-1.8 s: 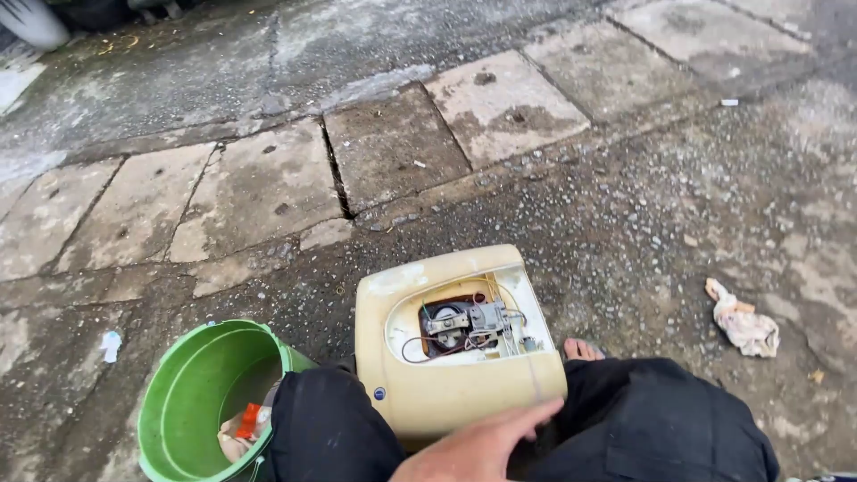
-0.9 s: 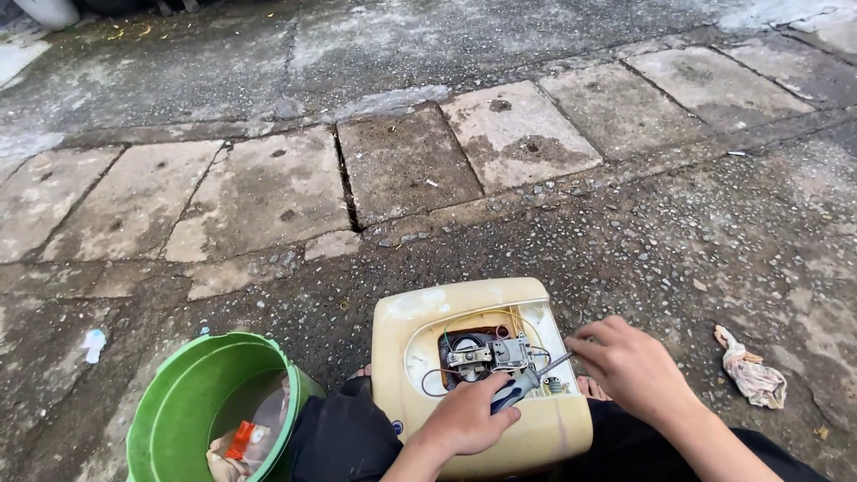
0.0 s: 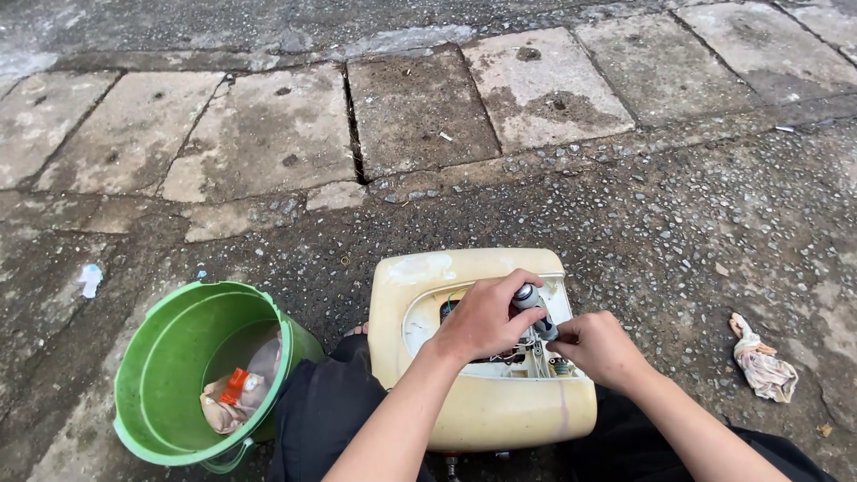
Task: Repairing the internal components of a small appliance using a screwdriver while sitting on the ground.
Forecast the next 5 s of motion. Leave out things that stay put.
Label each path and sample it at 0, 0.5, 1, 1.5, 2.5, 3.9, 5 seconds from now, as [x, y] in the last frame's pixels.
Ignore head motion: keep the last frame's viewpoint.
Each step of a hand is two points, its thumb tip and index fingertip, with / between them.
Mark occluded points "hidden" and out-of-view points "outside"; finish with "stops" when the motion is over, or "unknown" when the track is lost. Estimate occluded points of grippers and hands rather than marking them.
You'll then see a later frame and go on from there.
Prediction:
gray-handled screwdriver with metal cap: [536, 316] [536, 316] [544, 318] [573, 317] [593, 317] [584, 317] [593, 319]
left hand: [535, 315]/[540, 288] [543, 315]/[544, 285] [563, 324]/[545, 301] [577, 309]/[555, 304] [601, 323]/[578, 312] [600, 329]/[588, 307] [594, 321]/[616, 288]
right hand: [558, 350]/[559, 353] [549, 350]/[547, 350] [553, 352]/[554, 351] [573, 334]/[578, 326] [590, 339]/[592, 322] [577, 343]/[584, 321] [588, 340]/[582, 329]

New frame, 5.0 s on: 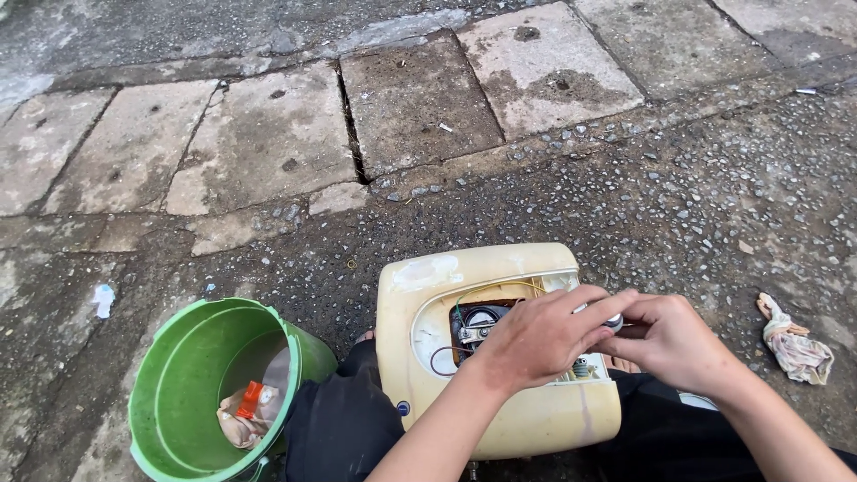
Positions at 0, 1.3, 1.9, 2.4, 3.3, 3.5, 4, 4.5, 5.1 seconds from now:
left hand: [607, 331]/[630, 293] [613, 342]/[618, 305] [620, 334]/[601, 310] [611, 335]/[628, 305] [629, 342]/[619, 308] [615, 328]/[617, 299] [604, 331]/[623, 299] [610, 336]/[629, 316] [604, 338]/[615, 316]
right hand: [603, 344]/[597, 333] [609, 353]/[600, 343] [601, 339]/[607, 321] [605, 352]/[596, 340] [568, 343]/[565, 325] [588, 319]/[584, 301] [575, 337]/[571, 317] [579, 336]/[573, 316] [586, 345]/[577, 324]

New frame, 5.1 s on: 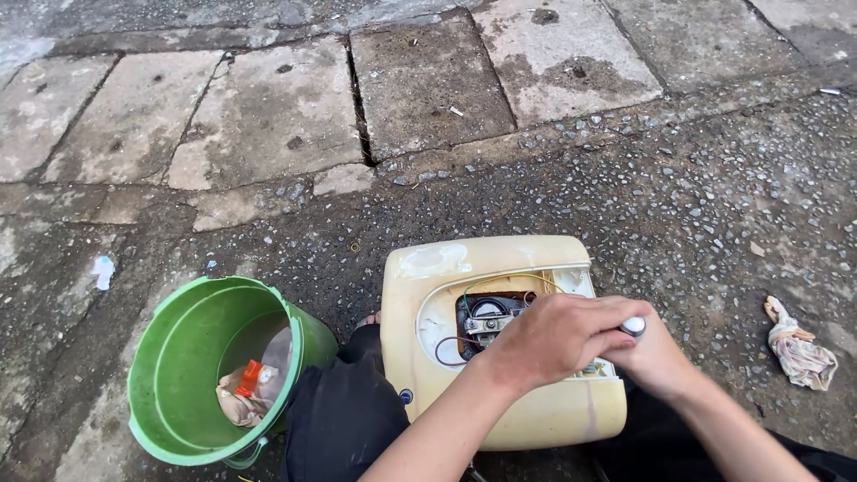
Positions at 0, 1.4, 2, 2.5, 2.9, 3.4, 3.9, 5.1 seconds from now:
gray-handled screwdriver with metal cap: [631, 327] [634, 325] [636, 319] [620, 309] [619, 314] [628, 312] [630, 320] [623, 319]
left hand: [627, 336]/[640, 314] [651, 327]/[644, 312] [634, 325]/[649, 299] [632, 320]/[631, 291] [641, 323]/[626, 305] [636, 324]/[638, 306] [639, 332]/[648, 303] [615, 324]/[643, 290]
right hand: [598, 341]/[591, 319] [593, 328]/[594, 296] [611, 325]/[608, 293] [617, 333]/[615, 307] [609, 345]/[613, 325] [613, 345]/[605, 312] [614, 350]/[605, 317] [603, 336]/[610, 314]

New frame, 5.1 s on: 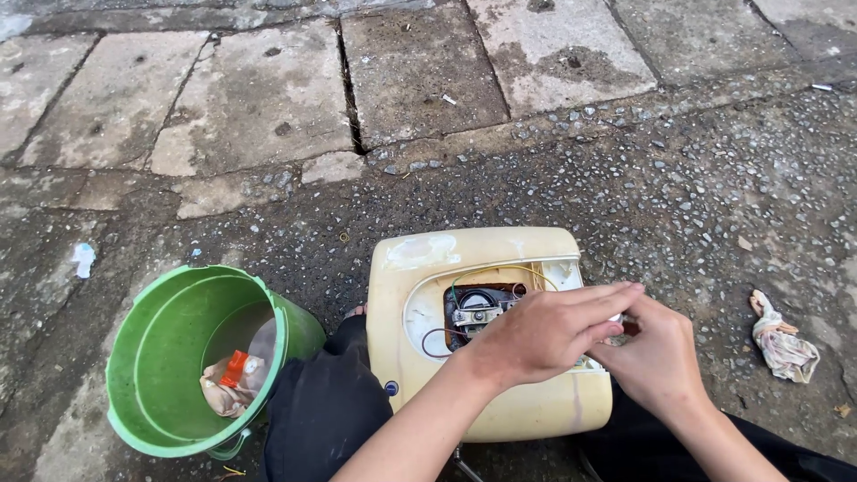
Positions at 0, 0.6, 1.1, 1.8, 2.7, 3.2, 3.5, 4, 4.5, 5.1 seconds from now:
gray-handled screwdriver with metal cap: [616, 320] [614, 310] [621, 311] [603, 307] [614, 309] [613, 306] [603, 301] [605, 308] [620, 309] [615, 314]
left hand: [608, 326]/[638, 292] [617, 320]/[629, 291] [618, 324]/[635, 290] [626, 327]/[616, 298] [629, 326]/[631, 291] [620, 319]/[630, 284] [626, 324]/[617, 292] [620, 326]/[630, 288] [626, 326]/[636, 283] [636, 338]/[627, 299]
right hand: [596, 337]/[603, 314] [608, 341]/[604, 322] [612, 344]/[607, 336] [600, 334]/[605, 306] [609, 339]/[601, 302] [609, 337]/[603, 308] [601, 331]/[611, 297] [604, 340]/[600, 307] [610, 341]/[601, 321] [601, 348]/[589, 304]

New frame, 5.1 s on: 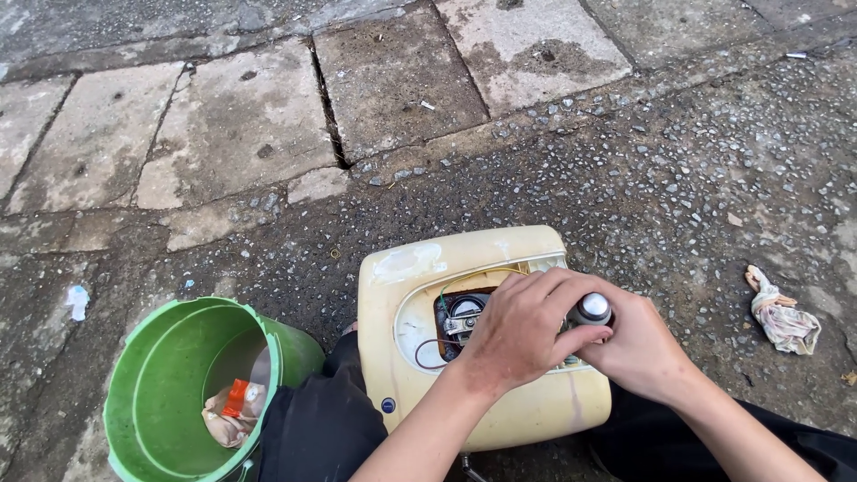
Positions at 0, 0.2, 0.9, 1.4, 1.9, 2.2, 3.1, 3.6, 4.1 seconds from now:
gray-handled screwdriver with metal cap: [591, 311] [577, 312] [567, 314] [550, 334] [526, 300] [530, 309] [538, 316] stops
left hand: [608, 335]/[597, 296] [605, 334]/[583, 296] [592, 335]/[560, 306] [568, 353]/[550, 357] [541, 320]/[540, 327] [533, 333]/[526, 337] [545, 342]/[538, 339] stops
right hand: [583, 345]/[568, 301] [584, 343]/[570, 296] [584, 355]/[568, 320] [570, 360]/[581, 359] [566, 359]/[560, 356] [560, 357]/[567, 351] [570, 355]/[570, 358] stops

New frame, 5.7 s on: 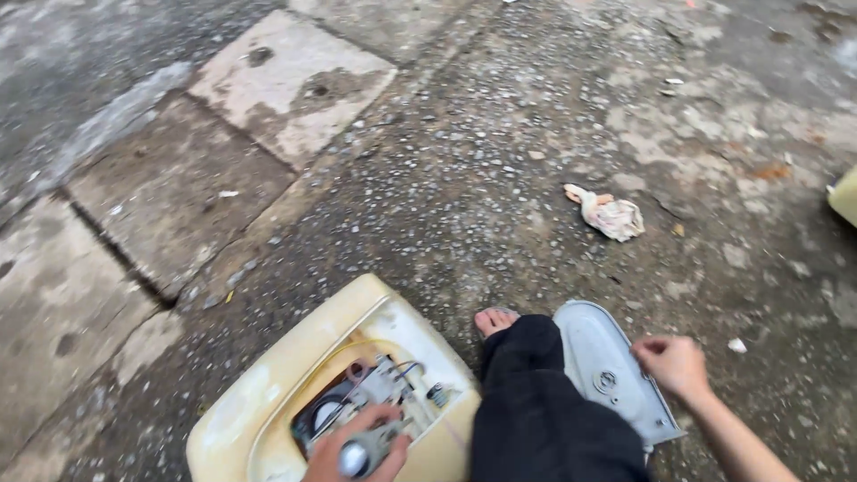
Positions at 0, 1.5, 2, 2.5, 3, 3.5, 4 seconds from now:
gray-handled screwdriver with metal cap: [371, 449] [382, 391] [399, 372] [415, 370] [411, 367] [399, 377] [380, 367]
left hand: [399, 451]/[397, 426] [401, 404]/[401, 407] [415, 386]/[418, 386] [422, 391]/[408, 396] [346, 414]/[339, 357] [375, 407]/[372, 376] [369, 398]/[346, 374]
right hand: [635, 350]/[635, 350] [699, 346]/[704, 323] [504, 395]/[510, 337] [375, 372]/[389, 395] [433, 307]/[418, 331] [391, 326]/[394, 358] [409, 371]/[402, 355]

